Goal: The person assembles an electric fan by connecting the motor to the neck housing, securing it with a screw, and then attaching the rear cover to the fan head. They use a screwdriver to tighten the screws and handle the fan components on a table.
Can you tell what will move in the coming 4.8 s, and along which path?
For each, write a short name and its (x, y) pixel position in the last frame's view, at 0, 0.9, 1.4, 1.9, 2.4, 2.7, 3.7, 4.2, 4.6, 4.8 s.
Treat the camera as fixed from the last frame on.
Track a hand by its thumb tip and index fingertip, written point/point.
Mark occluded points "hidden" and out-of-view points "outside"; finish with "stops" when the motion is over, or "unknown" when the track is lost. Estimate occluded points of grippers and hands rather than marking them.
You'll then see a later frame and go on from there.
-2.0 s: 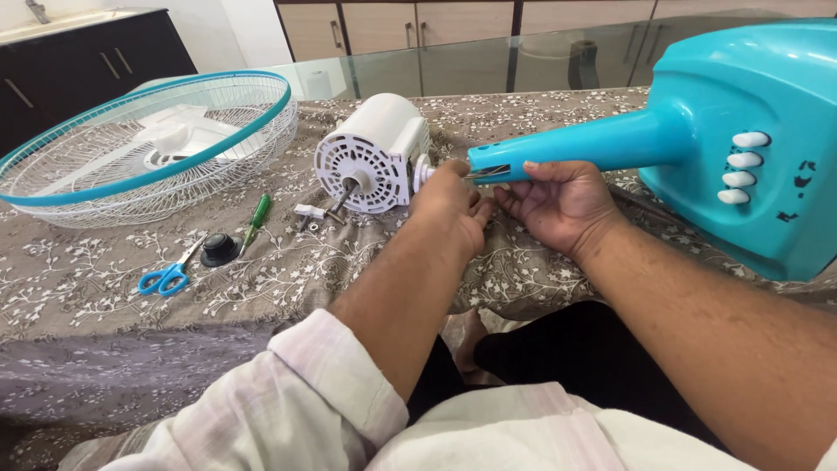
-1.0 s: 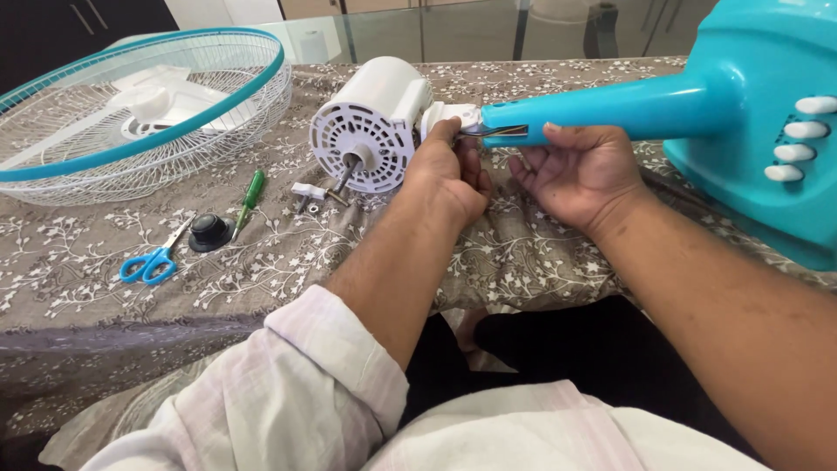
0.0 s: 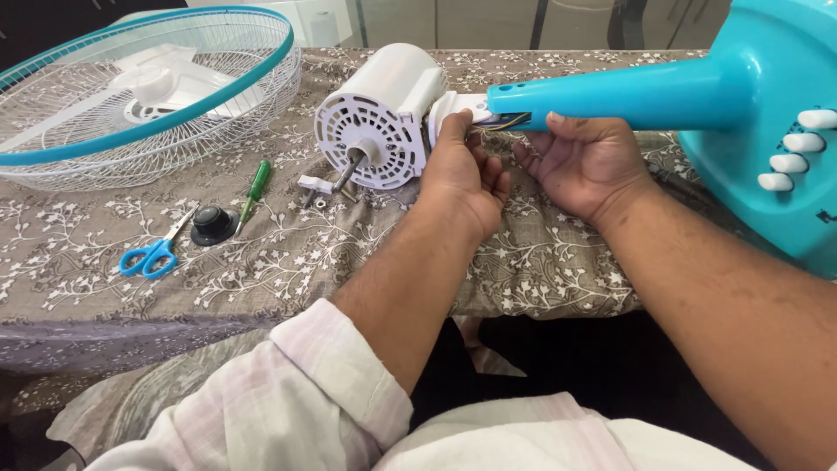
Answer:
left hand: (465, 112)/(476, 135) (494, 113)/(488, 135) (494, 128)/(491, 142) (494, 120)/(492, 129) (492, 115)/(493, 126) (491, 123)/(494, 136) (481, 120)/(481, 124) (475, 107)/(476, 120) (479, 112)/(485, 122) (481, 117)/(489, 125)
right hand: (555, 117)/(551, 98) (550, 114)/(547, 99) (621, 62)/(564, 88) (614, 81)/(549, 97) (623, 88)/(541, 97) (626, 86)/(542, 96) (625, 80)/(542, 90) (621, 78)/(543, 91) (610, 77)/(538, 94) (606, 76)/(530, 99)

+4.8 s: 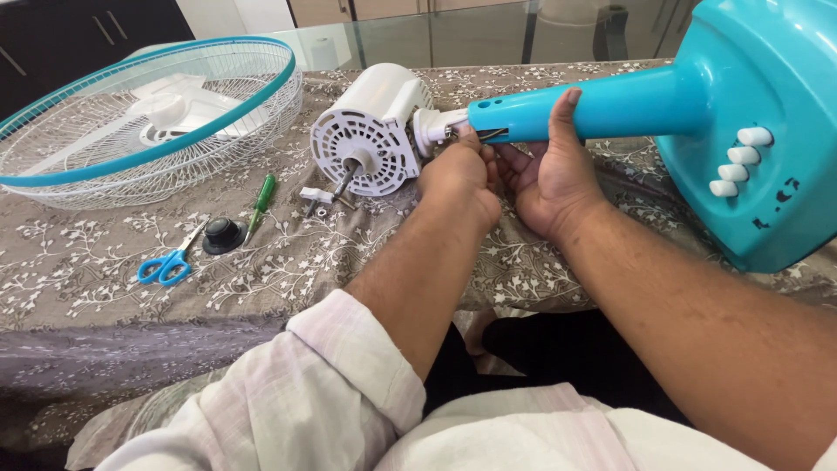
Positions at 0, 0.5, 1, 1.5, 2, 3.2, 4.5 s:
teal fan base with neck: (709, 102) (704, 102) (701, 102) (686, 101) (677, 106) (686, 106) (687, 103)
white fan motor: (371, 130) (369, 131) (378, 132) (380, 129) (376, 135) (387, 135) (387, 150)
left hand: (471, 129)/(479, 136) (424, 103)/(467, 137) (449, 125)/(466, 133) (455, 120)/(474, 134) (442, 131)/(464, 148) (375, 153)/(396, 181) (346, 187)/(352, 195)
right hand: (580, 89)/(516, 111) (578, 92)/(522, 108) (559, 89)/(521, 108) (546, 90)/(501, 112) (544, 97)/(500, 118) (586, 91)/(513, 110) (549, 111)/(516, 139)

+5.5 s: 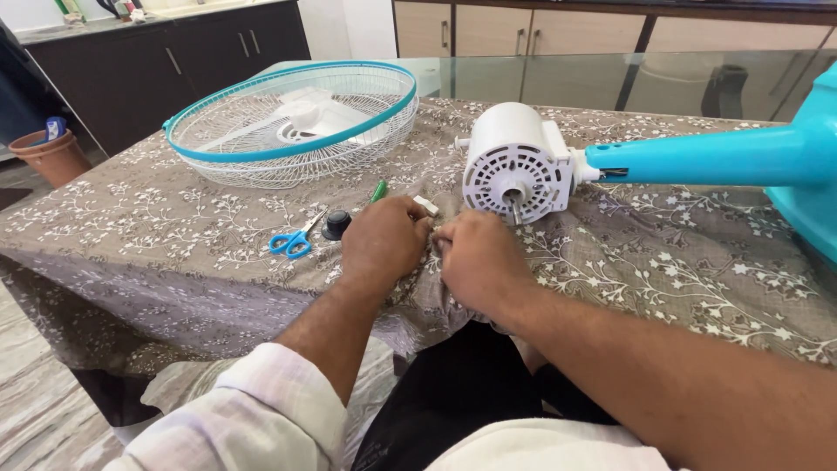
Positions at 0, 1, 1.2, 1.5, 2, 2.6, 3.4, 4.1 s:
teal fan base with neck: (798, 157) (798, 157) (798, 157) (798, 157) (798, 157) (798, 157) (798, 157) outside
metal bolt: (435, 235) (583, 163) (622, 142) (605, 136) hidden hidden hidden (599, 138)
left hand: (430, 224)/(424, 220) (434, 163)/(434, 171) (442, 158)/(438, 167) (449, 161)/(446, 172) stops
right hand: (446, 247)/(440, 238) (583, 169)/(585, 155) (622, 140)/(643, 112) (606, 135)/(615, 121) (606, 138)/(607, 133) (601, 137)/(603, 127) (594, 132)/(588, 125) (601, 199)/(605, 122)

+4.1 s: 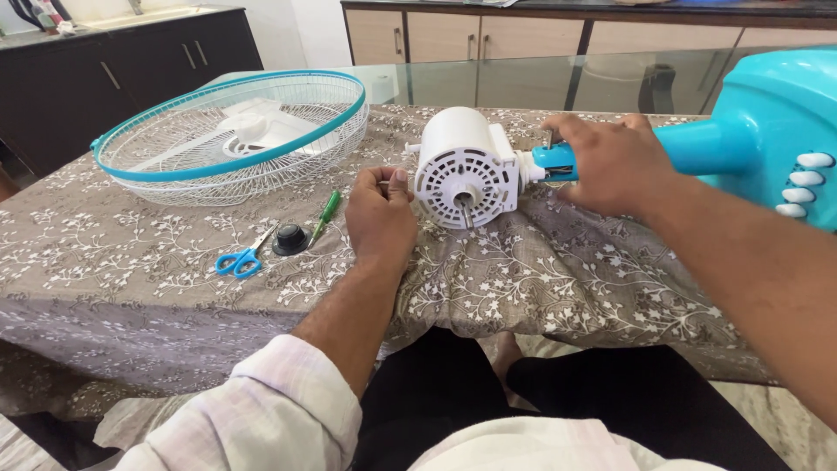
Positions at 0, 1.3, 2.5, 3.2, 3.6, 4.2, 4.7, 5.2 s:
teal fan base with neck: (752, 148) (749, 149) (764, 143) (729, 121) (734, 126) (744, 126) (733, 130) (745, 128)
white fan motor: (463, 167) (463, 167) (467, 158) (464, 155) (466, 155) (468, 151) (456, 148) (479, 167)
metal bolt: (547, 139) (554, 143) (622, 96) (608, 95) (611, 97) hidden hidden hidden
left hand: (401, 170)/(399, 181) (394, 162)/(390, 151) (532, 148)/(554, 176) (539, 148)/(551, 175) (510, 143)/(546, 178) (515, 145)/(549, 178) (612, 170)/(566, 157) (529, 179)/(505, 156)
right hand: (553, 198)/(550, 124) (547, 182)/(555, 130) (623, 104)/(621, 97) (615, 104)/(612, 98) (608, 102)/(625, 102) (598, 102)/(614, 117) stops

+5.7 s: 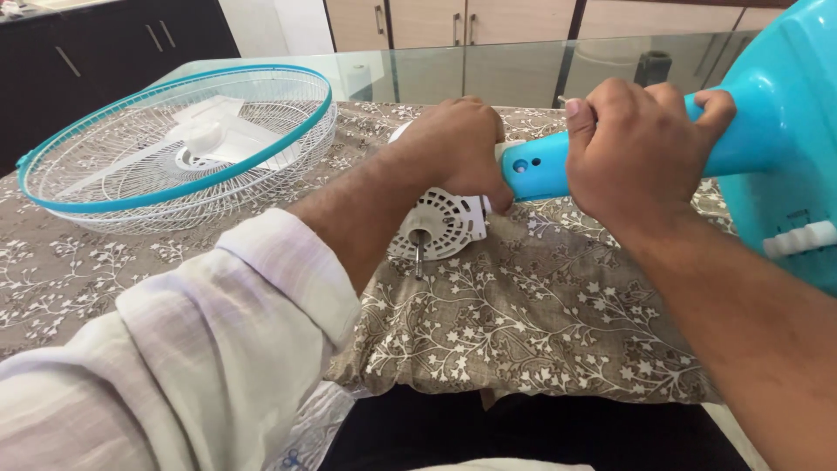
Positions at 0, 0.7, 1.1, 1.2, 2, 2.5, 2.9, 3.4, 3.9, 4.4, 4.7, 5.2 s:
teal fan base with neck: (765, 128) (758, 132) (751, 132) (757, 130) (744, 137) (744, 137) (742, 146) (737, 138) (738, 138) (731, 148) stops
metal bolt: hidden hidden (574, 118) (580, 119) hidden hidden hidden hidden hidden (545, 141) (552, 130) (522, 157)
left hand: (496, 206)/(475, 170) (495, 208)/(470, 178) (495, 207)/(473, 180) (495, 207)/(472, 181) (494, 207)/(470, 181) (496, 207)/(473, 178) (494, 210)/(486, 181) (498, 216)/(476, 182) (512, 217)/(472, 185) (517, 220)/(474, 184) (519, 203)/(476, 182) (520, 201)/(474, 184)
right hand: (584, 111)/(597, 129) (567, 103)/(586, 125) (584, 101)/(581, 95) (592, 102)/(582, 96) (569, 203)/(561, 157) (567, 204)/(562, 160) (563, 208)/(567, 167) (567, 202)/(551, 152) (544, 225)/(548, 142) (564, 138)/(551, 128) (560, 119)/(559, 110) (515, 148)/(520, 134)

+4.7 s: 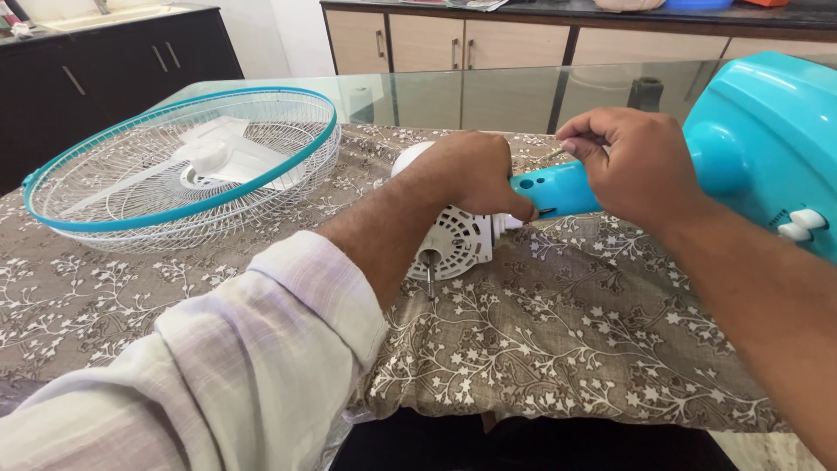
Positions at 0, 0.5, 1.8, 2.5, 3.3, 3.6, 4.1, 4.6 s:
white fan motor: (442, 220) (441, 221) (434, 246) stops
metal bolt: (557, 152) (529, 177) hidden hidden hidden hidden hidden hidden
green-handled screwdriver: hidden hidden hidden (270, 294) (270, 294) (279, 280) (284, 286) (284, 286)
left hand: (527, 222)/(483, 201) (528, 219)/(482, 203) (525, 142)/(512, 130) (514, 318)/(540, 300) (267, 284)/(257, 292) (290, 290)/(283, 308) (496, 285)/(516, 295) (542, 232)/(539, 226)
right hand: (565, 141)/(564, 132) (522, 168)/(527, 155) (546, 313)/(551, 306) (547, 341)/(558, 329) (544, 337)/(558, 331) (543, 335)/(559, 330) (557, 313)/(563, 307) (625, 296)/(620, 297)

